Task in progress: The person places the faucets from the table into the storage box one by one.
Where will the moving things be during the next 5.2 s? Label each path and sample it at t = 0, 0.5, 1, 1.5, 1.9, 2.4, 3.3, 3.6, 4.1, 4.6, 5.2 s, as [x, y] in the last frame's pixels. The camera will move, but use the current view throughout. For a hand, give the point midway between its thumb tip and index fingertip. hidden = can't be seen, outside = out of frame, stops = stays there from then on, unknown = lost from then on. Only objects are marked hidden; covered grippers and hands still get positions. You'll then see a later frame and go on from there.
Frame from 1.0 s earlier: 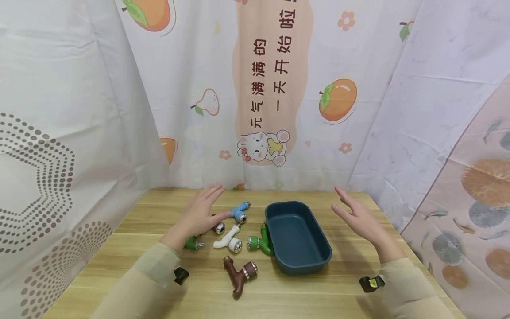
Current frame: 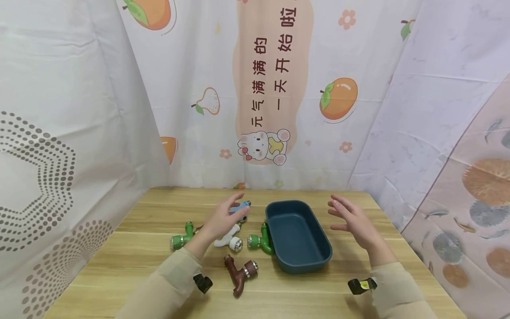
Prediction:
left hand: [245, 201] [253, 206] [259, 211] [264, 214] [268, 217] [272, 220] [266, 213] [259, 210] [244, 207] [227, 206] unknown
right hand: [333, 201] [332, 207] [328, 213] [321, 221] [318, 225] stops

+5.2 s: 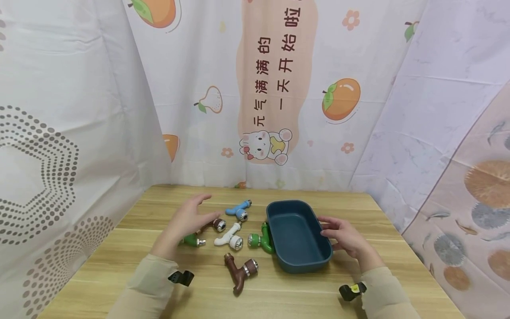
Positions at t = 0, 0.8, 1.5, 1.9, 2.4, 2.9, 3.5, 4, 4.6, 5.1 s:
green faucet with silver nozzle: [191, 239] [191, 239] [191, 239] [191, 239] [189, 238] [189, 238] [189, 239] [188, 238] [188, 231] [192, 229]

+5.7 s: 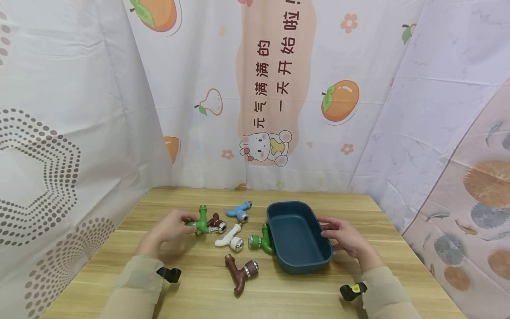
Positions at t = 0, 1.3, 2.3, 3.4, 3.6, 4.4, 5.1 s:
green faucet with silver nozzle: [202, 224] [224, 213] [239, 207] [258, 204] [261, 204] [277, 207] [289, 213]
left hand: [194, 227] [217, 215] [232, 209] [251, 206] [255, 206] [273, 208] [285, 214]

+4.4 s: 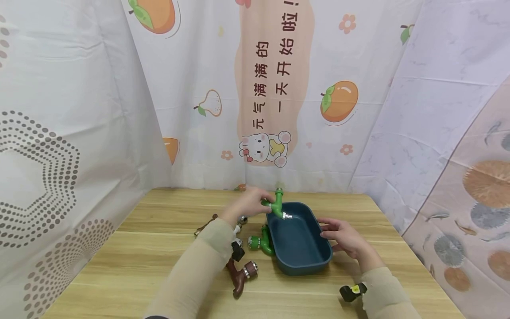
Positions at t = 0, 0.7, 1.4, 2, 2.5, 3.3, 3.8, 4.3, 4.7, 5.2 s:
green faucet with silver nozzle: [277, 207] [288, 214] [288, 219] [285, 228] stops
left hand: [272, 209] [284, 215] [285, 219] [285, 216] [284, 212] [272, 200] [261, 194] [249, 192] [241, 190] [228, 188]

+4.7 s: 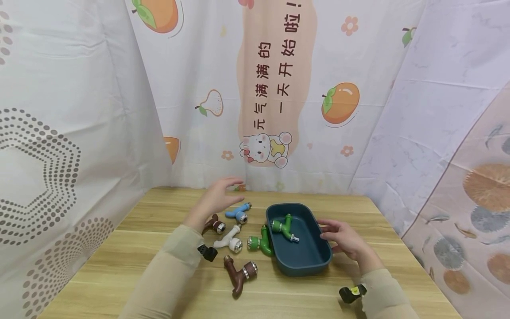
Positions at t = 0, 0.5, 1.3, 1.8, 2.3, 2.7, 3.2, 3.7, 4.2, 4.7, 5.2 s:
left hand: [242, 190] [229, 188] [214, 194] [210, 199] [205, 204] [204, 207] [203, 213] [202, 220] [202, 225] [202, 228] [204, 231]

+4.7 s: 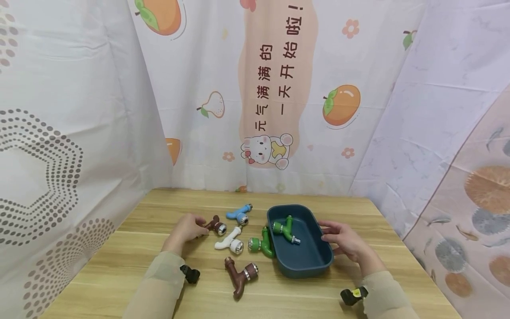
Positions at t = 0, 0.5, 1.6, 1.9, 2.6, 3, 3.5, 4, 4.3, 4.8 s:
brown faucet with brass thread: [214, 225] [214, 225] [214, 216] [214, 214] [214, 208] [215, 208] [219, 208] [225, 208] [231, 207] [238, 204]
left hand: [203, 229] [204, 232] [205, 224] [205, 222] [205, 216] [206, 215] [210, 216] [216, 215] [222, 214] [229, 211]

